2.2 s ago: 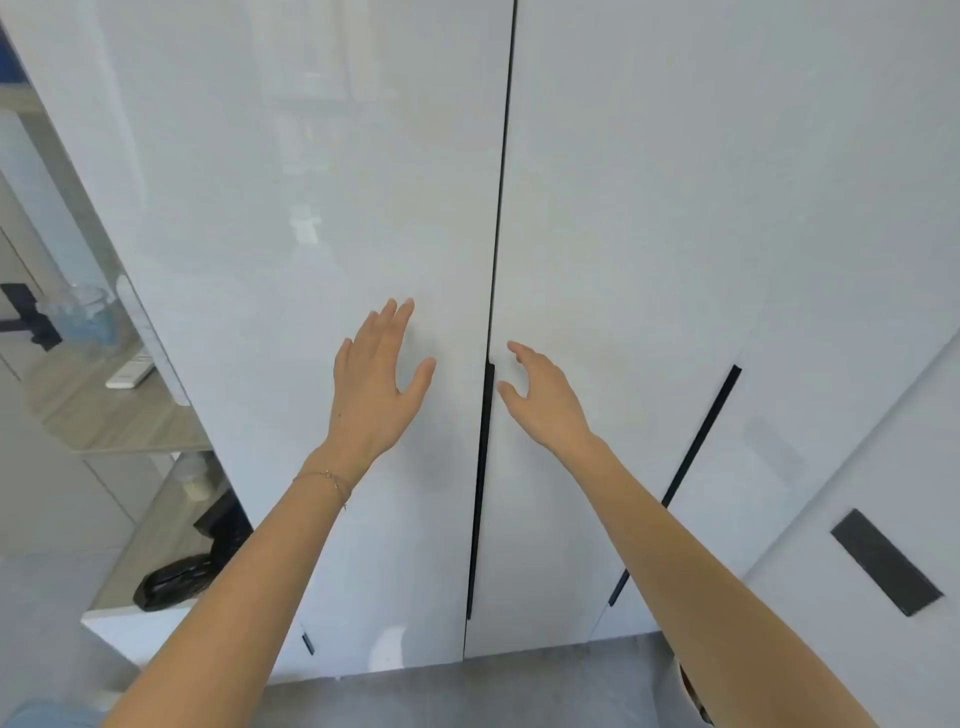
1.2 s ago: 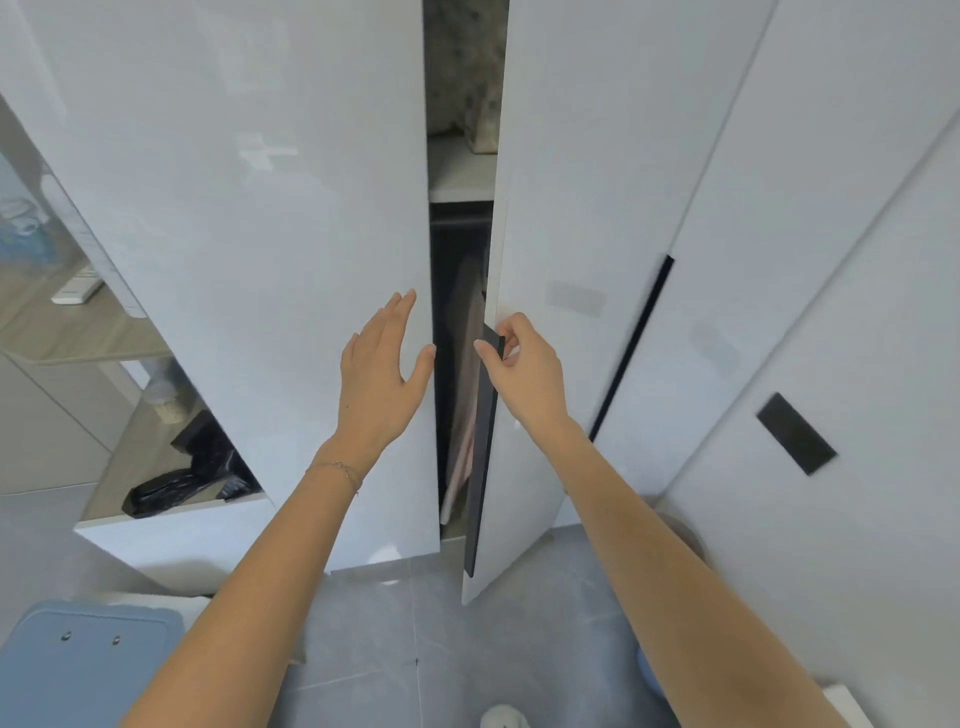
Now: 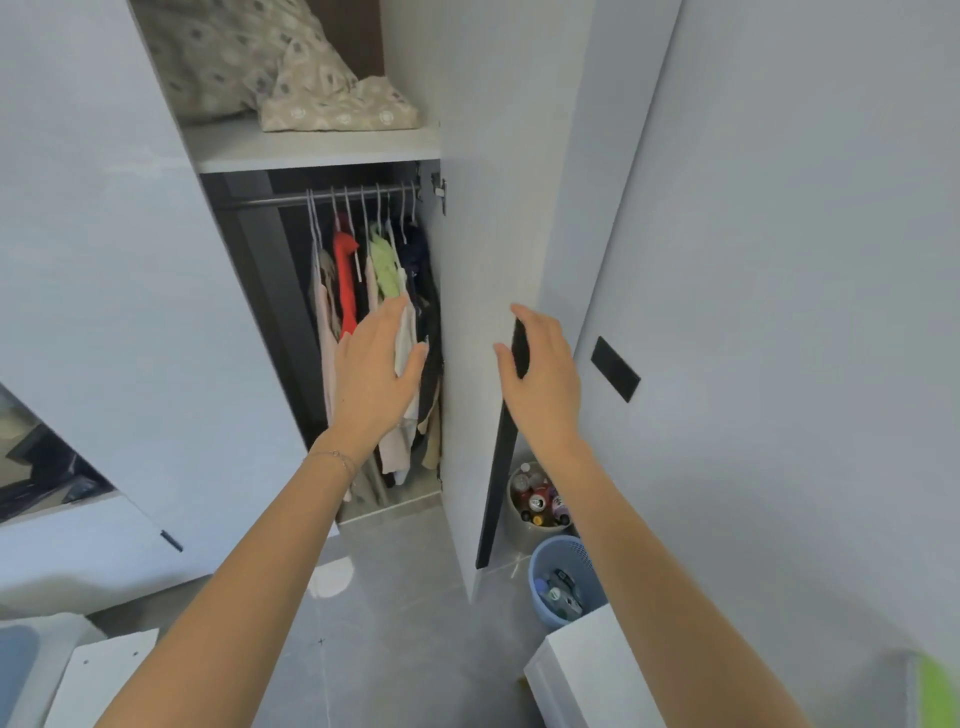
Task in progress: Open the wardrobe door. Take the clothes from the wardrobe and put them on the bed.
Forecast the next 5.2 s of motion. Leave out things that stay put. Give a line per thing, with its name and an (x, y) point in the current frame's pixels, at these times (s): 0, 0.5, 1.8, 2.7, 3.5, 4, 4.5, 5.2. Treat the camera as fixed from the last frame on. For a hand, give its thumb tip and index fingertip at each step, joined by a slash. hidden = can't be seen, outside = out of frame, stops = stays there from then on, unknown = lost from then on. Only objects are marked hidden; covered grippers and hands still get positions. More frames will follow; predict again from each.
white wardrobe door with long black handle: (492, 255) (488, 329) stops
plain glossy white wardrobe door: (120, 270) (120, 270) (70, 250) outside outside stops
pale pink T-shirt on hanger: (326, 338) (326, 338) (326, 338) (326, 338) (326, 338) (326, 338) (326, 338) (297, 323)
left hand: (419, 340)/(403, 293) (243, 304)/(213, 261) (204, 252)/(141, 198) outside outside (153, 327)/(117, 287) (198, 292)/(174, 263) (227, 298)/(217, 274)
right hand: (503, 344)/(515, 307) (323, 305)/(328, 265) (255, 294)/(258, 264) (1, 444)/(1, 388) (142, 384)/(147, 339) (243, 319)/(245, 287) (287, 293)/(292, 269) (302, 286)/(309, 288)

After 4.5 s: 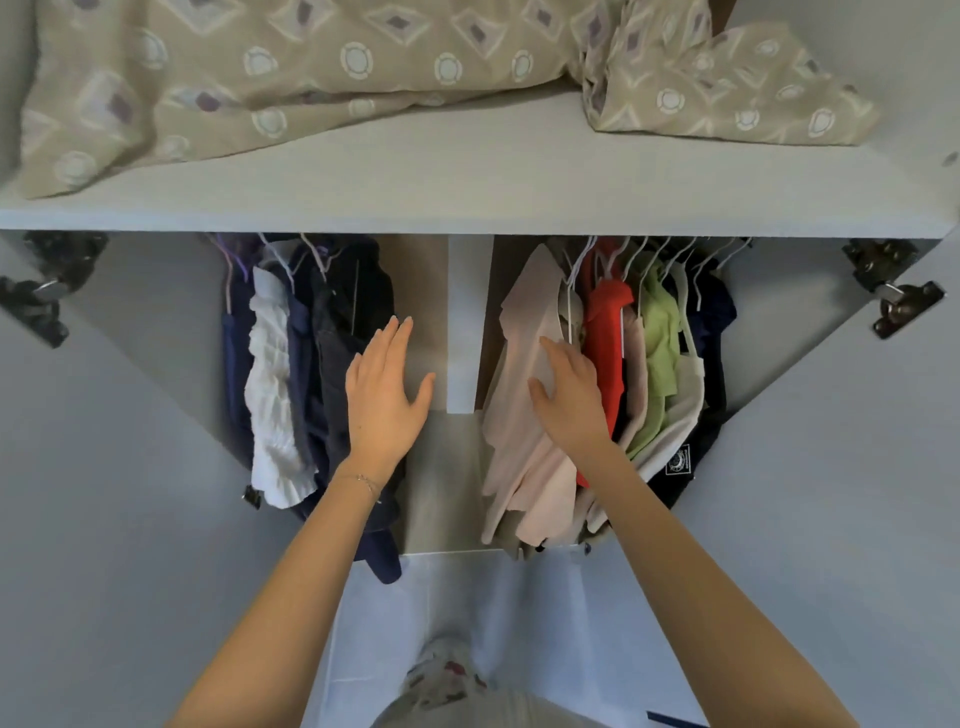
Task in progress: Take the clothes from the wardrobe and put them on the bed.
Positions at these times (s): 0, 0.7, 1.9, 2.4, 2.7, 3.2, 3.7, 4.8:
pale pink T-shirt on hanger: (525, 398) (511, 380) (474, 423) (461, 432) (466, 437) (473, 430) (488, 467) (516, 640)
olive khaki shirt on hanger: (571, 315) (571, 315) (571, 315) (521, 357) (518, 356) (515, 337) (514, 370) (568, 587)
left hand: (429, 370)/(404, 320) (453, 365)/(444, 323) (460, 331)/(468, 332) (456, 342)/(461, 343) (451, 341)/(459, 345) (470, 325)/(481, 328) (489, 343)/(502, 348) (539, 528)/(543, 465)
right hand: (538, 379)/(549, 339) (544, 350)/(548, 351) (527, 355)/(527, 349) (558, 349)/(561, 346) (565, 345)/(556, 358) (554, 356)/(548, 375) (515, 401)/(527, 432) (601, 638)/(608, 677)

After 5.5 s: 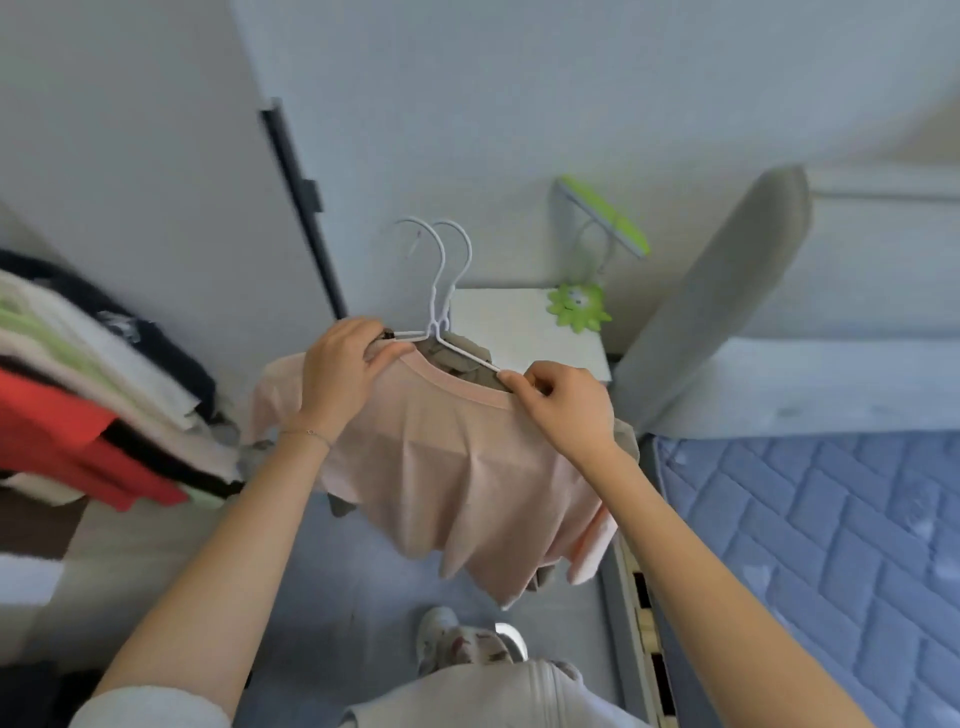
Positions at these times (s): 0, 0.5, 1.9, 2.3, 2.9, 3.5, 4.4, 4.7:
pale pink T-shirt on hanger: (450, 465) (685, 515) (810, 548) (769, 560) (793, 551) (793, 551) hidden hidden
olive khaki shirt on hanger: (462, 360) (756, 422) (777, 691) (747, 720) (714, 706) (714, 706) hidden hidden
left hand: (410, 340)/(374, 358) (758, 383)/(716, 375) (940, 510)/(907, 495) (891, 520)/(882, 511) (938, 470)/(941, 458) (839, 376)/(828, 345) (226, 447)/(160, 430) (26, 525)/outside
right hand: (504, 367)/(531, 399) (861, 468)/(867, 520) outside (915, 570)/(908, 579) outside (883, 404)/(908, 387) (316, 409)/(305, 360) (125, 450)/(97, 404)

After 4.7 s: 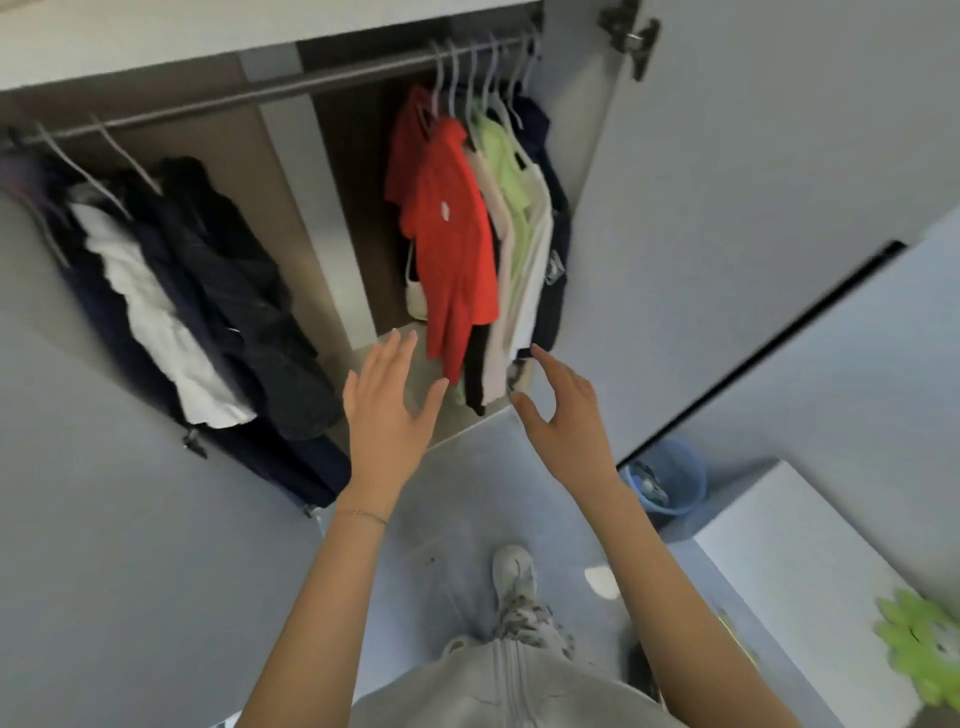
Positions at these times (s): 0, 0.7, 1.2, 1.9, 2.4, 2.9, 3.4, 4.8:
red shirt on hanger: (446, 233) (446, 233) (442, 236) (423, 265) (398, 280) (407, 282) (434, 274) (686, 404)
black denim pleated skirt on hanger: (240, 300) (240, 300) (240, 300) (240, 300) (270, 315) (279, 309) (384, 306) (629, 489)
left hand: (438, 374)/(408, 332) (378, 245)/(340, 225) (360, 220)/(328, 194) (228, 233)/(166, 216) (189, 211)/(168, 216) (216, 167)/(219, 184) (330, 191)/(331, 194) (665, 377)/(660, 362)
right hand: (515, 386)/(531, 341) (458, 223)/(463, 184) (442, 170)/(456, 164) (416, 174)/(428, 195) (396, 181)/(406, 203) (398, 173)/(409, 195) (400, 188)/(406, 205) (714, 465)/(716, 466)

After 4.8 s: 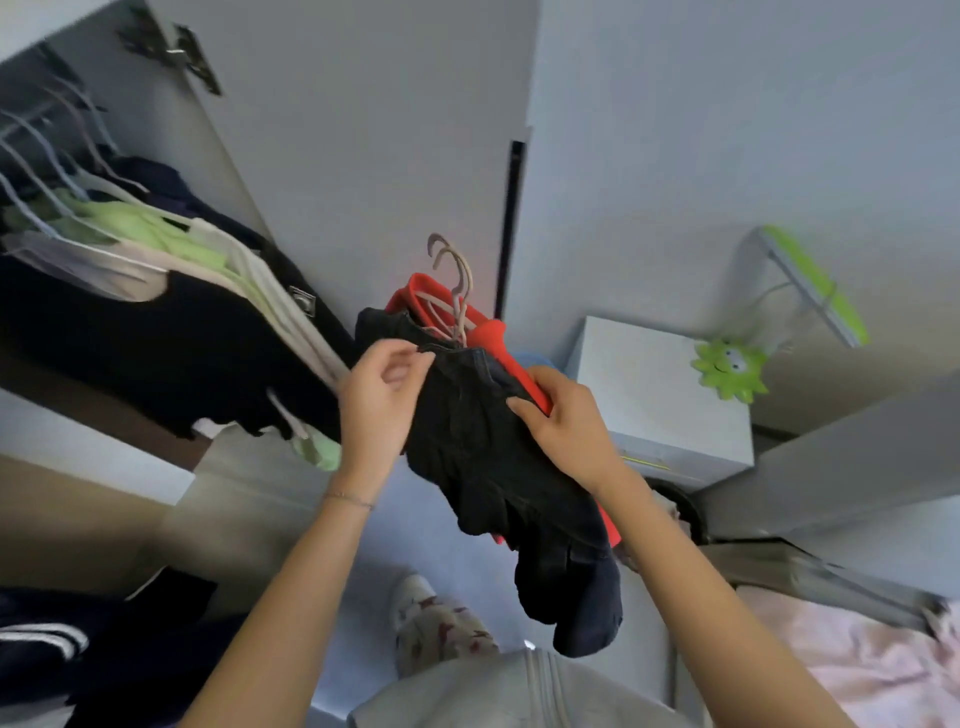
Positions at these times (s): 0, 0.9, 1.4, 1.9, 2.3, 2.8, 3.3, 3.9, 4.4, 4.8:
red shirt on hanger: (487, 345) (862, 505) outside outside (839, 721) outside (781, 701) stops
black denim pleated skirt on hanger: (487, 458) (849, 553) outside outside outside outside outside stops
left hand: (437, 361)/(426, 349) (874, 420)/(874, 395) outside outside outside outside outside outside outside (624, 415)/(579, 370)
right hand: (521, 402)/(524, 402) (950, 547)/outside outside outside outside outside outside outside outside (723, 420)/(737, 361)

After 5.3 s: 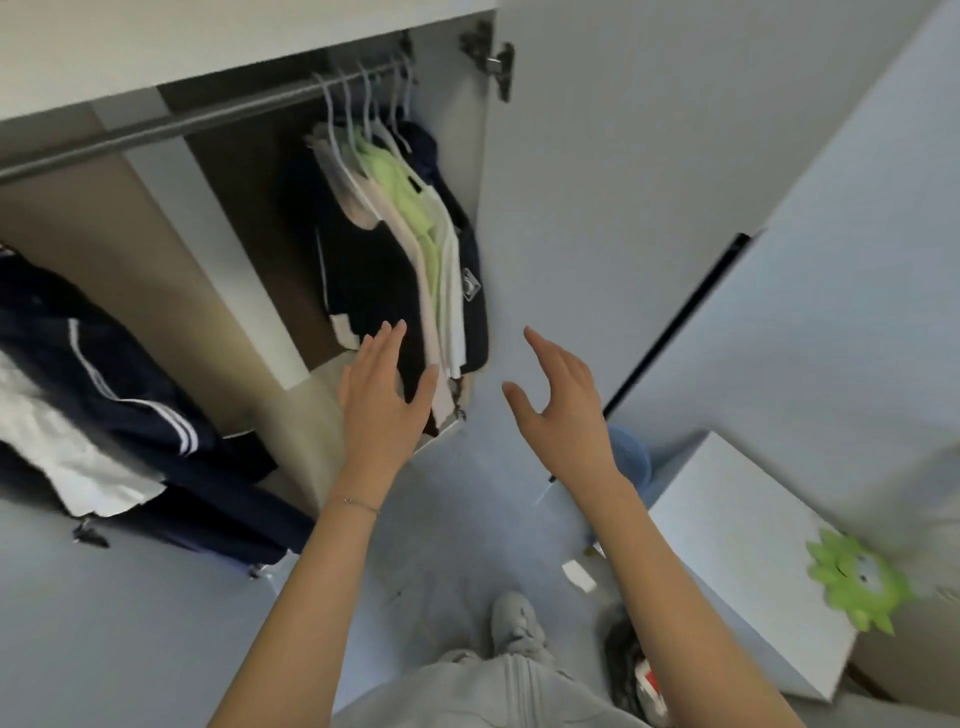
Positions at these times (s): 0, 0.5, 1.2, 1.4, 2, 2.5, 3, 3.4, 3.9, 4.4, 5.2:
black top on white hanger: (360, 270) (360, 270) (360, 270) (361, 287) (358, 294) (299, 324) (278, 357) (297, 333) (358, 361) (465, 460) (439, 386)
navy white-striped shorts on hanger: (113, 383) (113, 383) (113, 383) (113, 383) (113, 383) (113, 383) (143, 386) (159, 362) (256, 342) (380, 384) (573, 485)
left hand: (432, 364)/(401, 318) (335, 279)/(296, 255) (290, 254)/(253, 238) (279, 257)/(242, 241) (239, 272)/(203, 257) (93, 331)/(28, 325) (30, 304)/(16, 322) (62, 271)/(61, 265) (227, 265)/(229, 258) (361, 275)/(369, 298) (588, 376)/(588, 343)
right hand: (508, 381)/(529, 329) (413, 269)/(415, 228) (358, 221)/(356, 207) (347, 203)/(359, 224) (331, 192)/(328, 204) (271, 234)/(270, 247) (247, 248)/(245, 263) (247, 235)/(242, 247) (285, 250)/(279, 261) (373, 306)/(385, 310) (646, 453)/(648, 485)

